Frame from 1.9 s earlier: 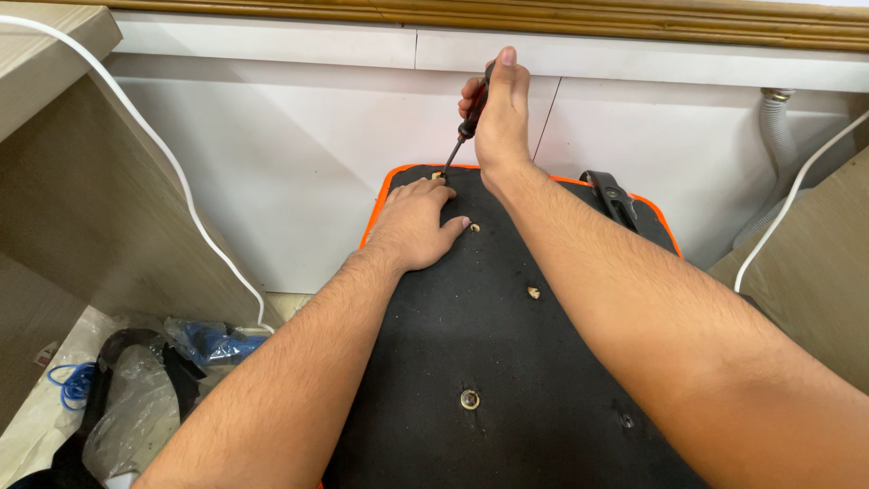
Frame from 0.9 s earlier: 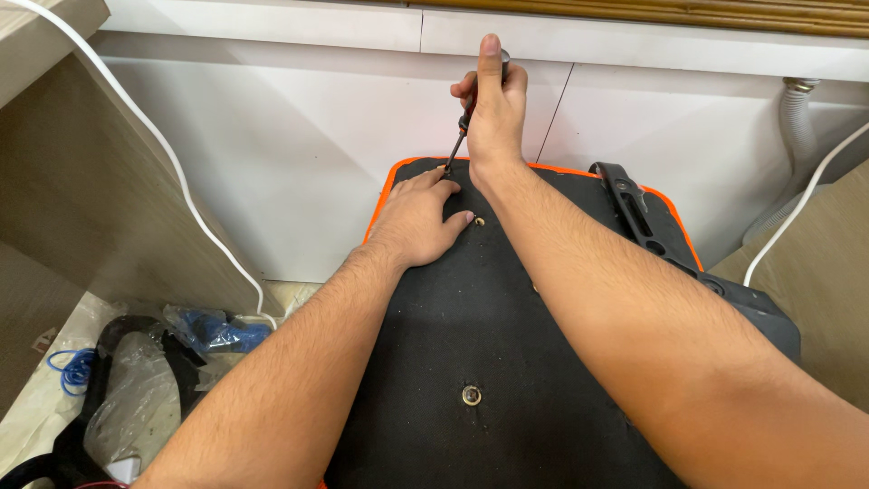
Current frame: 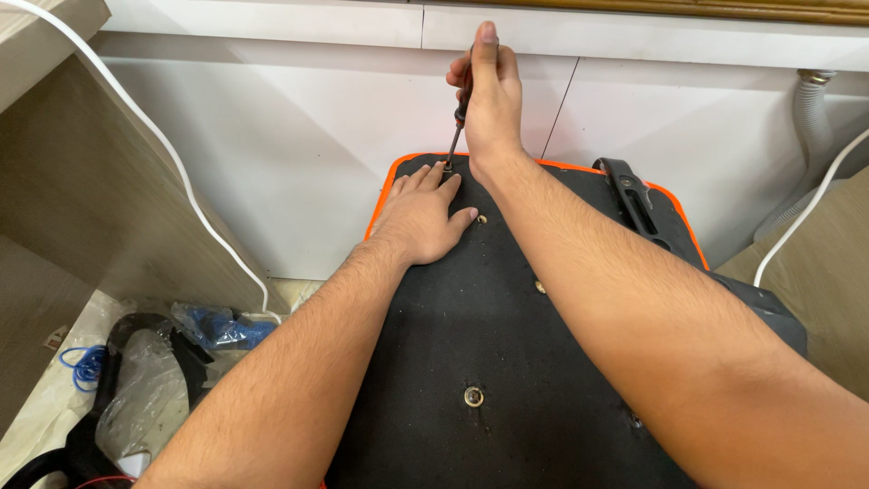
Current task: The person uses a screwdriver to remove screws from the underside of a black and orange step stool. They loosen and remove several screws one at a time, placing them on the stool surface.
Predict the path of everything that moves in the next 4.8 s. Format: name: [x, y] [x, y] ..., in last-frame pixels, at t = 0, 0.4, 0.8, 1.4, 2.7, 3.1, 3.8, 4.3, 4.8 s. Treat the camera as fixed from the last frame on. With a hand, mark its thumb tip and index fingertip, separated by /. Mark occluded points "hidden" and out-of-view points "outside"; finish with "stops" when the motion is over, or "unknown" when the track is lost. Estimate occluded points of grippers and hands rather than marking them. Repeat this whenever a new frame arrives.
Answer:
black and red screwdriver: [463, 106] [467, 107] [477, 108] [484, 113] [517, 178] stops
left hand: [473, 212]/[453, 175] [473, 212]/[453, 177] [473, 212]/[453, 176] [473, 212]/[453, 178] [472, 203]/[441, 173] [468, 197]/[435, 174] [476, 207]/[456, 176] stops
right hand: [491, 32]/[465, 65] [487, 37]/[474, 63] [489, 70]/[503, 51] [494, 74]/[510, 60] [559, 159]/[564, 171] [560, 160]/[562, 167] [561, 161]/[560, 170] [564, 164]/[558, 170] [568, 161]/[561, 171]

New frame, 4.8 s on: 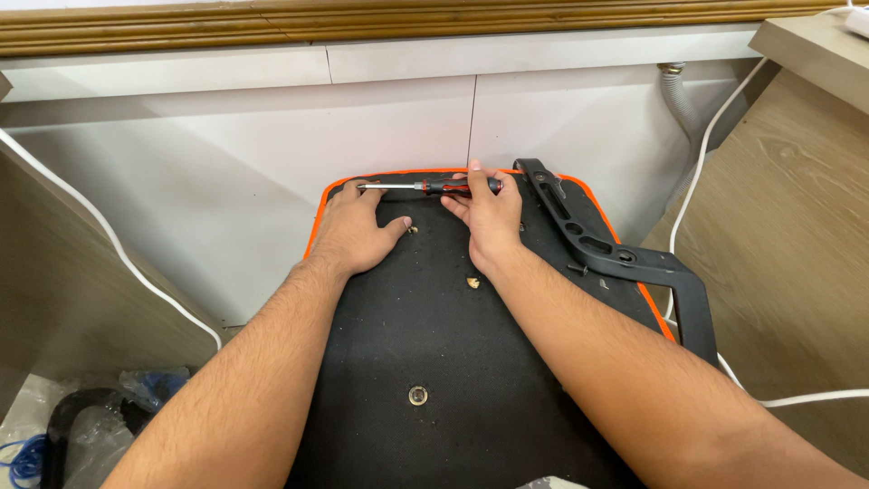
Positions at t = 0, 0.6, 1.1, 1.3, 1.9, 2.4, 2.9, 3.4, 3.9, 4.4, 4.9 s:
black and red screwdriver: [434, 186] [432, 186] [429, 184] [416, 184] [408, 186] [413, 188] [413, 187] [414, 186] stops
small dark screw: [361, 189] [360, 189] [352, 189] stops
left hand: [403, 225]/[376, 194] [404, 225]/[374, 191] [405, 212]/[372, 177] [393, 213]/[359, 181] [389, 217]/[355, 188] [393, 223]/[355, 188] [402, 228]/[355, 182] [397, 222]/[353, 184] [393, 213]/[354, 187] stops
right hand: [475, 163]/[473, 172] [474, 163]/[473, 172] [474, 159]/[473, 167] [459, 157]/[457, 166] [446, 161]/[447, 170] [451, 160]/[451, 169] stops

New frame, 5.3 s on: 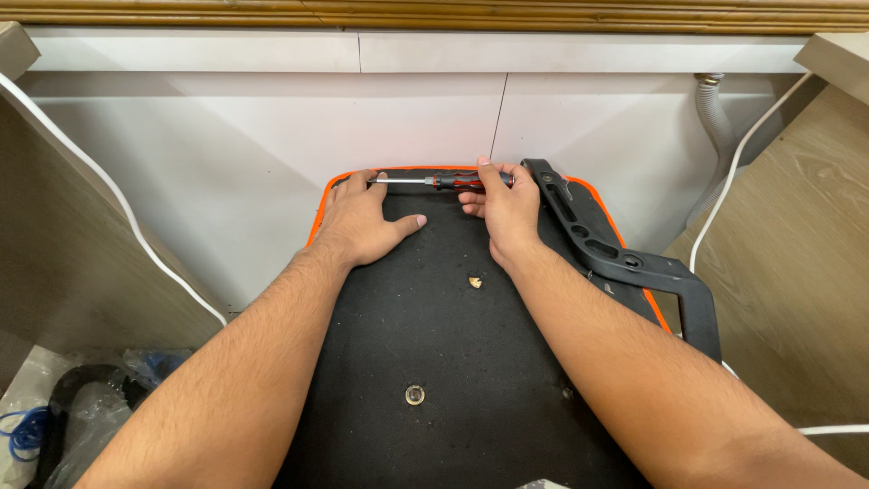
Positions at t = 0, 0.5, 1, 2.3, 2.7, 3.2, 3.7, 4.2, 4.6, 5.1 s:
left hand: [420, 223]/[380, 183] [420, 222]/[381, 183] [420, 224]/[381, 185] [422, 223]/[383, 185] [423, 223]/[384, 182] [411, 199]/[384, 175] [380, 171]/[380, 169] stops

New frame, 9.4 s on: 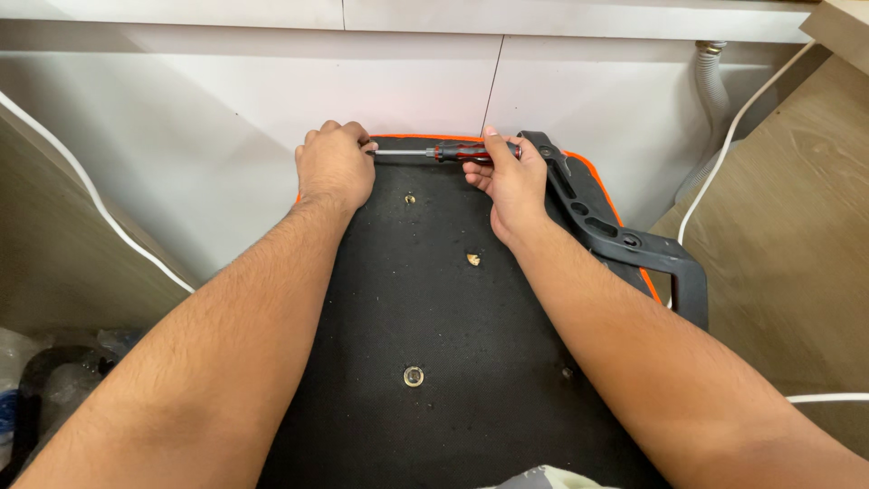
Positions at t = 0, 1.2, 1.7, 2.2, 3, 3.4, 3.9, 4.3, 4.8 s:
left hand: [372, 144]/[367, 143] [377, 146]/[367, 147] [375, 145]/[369, 139] [375, 144]/[367, 142] [373, 150]/[369, 152] [371, 150]/[367, 139] [366, 153]/[372, 151] [367, 153]/[370, 152] [380, 160]/[377, 149]

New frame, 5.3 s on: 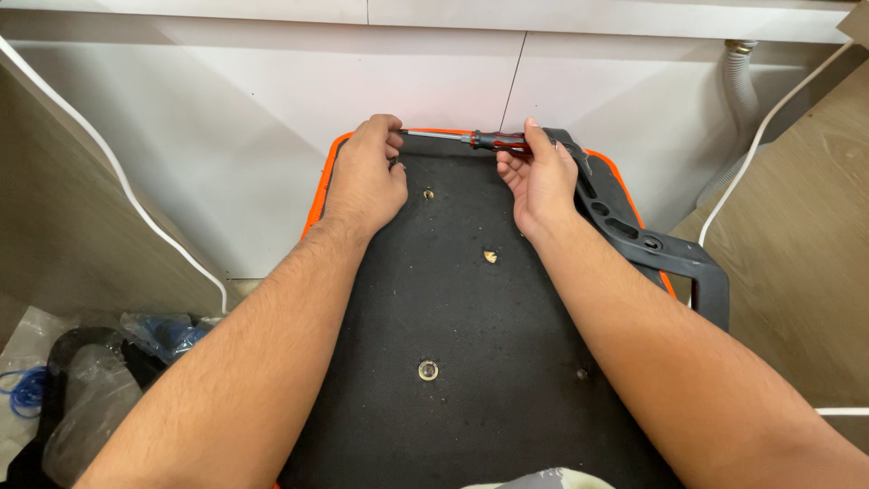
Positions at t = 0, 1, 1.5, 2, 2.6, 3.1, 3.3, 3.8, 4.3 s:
black and red screwdriver: [481, 140] [478, 143] [478, 142] [489, 132] [621, 98] [655, 134] [651, 142] [603, 132] [575, 127]
small dark screw: hidden hidden hidden [390, 134] [405, 156] [407, 165] stops
left hand: [398, 167]/[398, 130] [400, 172]/[396, 133] [399, 174]/[393, 136] [390, 160]/[389, 132] [401, 162]/[406, 156] [409, 172]/[408, 167] stops
right hand: [533, 120]/[526, 139] [531, 123]/[523, 139] [530, 122]/[523, 140] [543, 114]/[533, 136] outside/[674, 29] [736, 42]/[694, 84] [727, 51]/[686, 95] [694, 37]/[639, 86] [654, 27]/[594, 68]

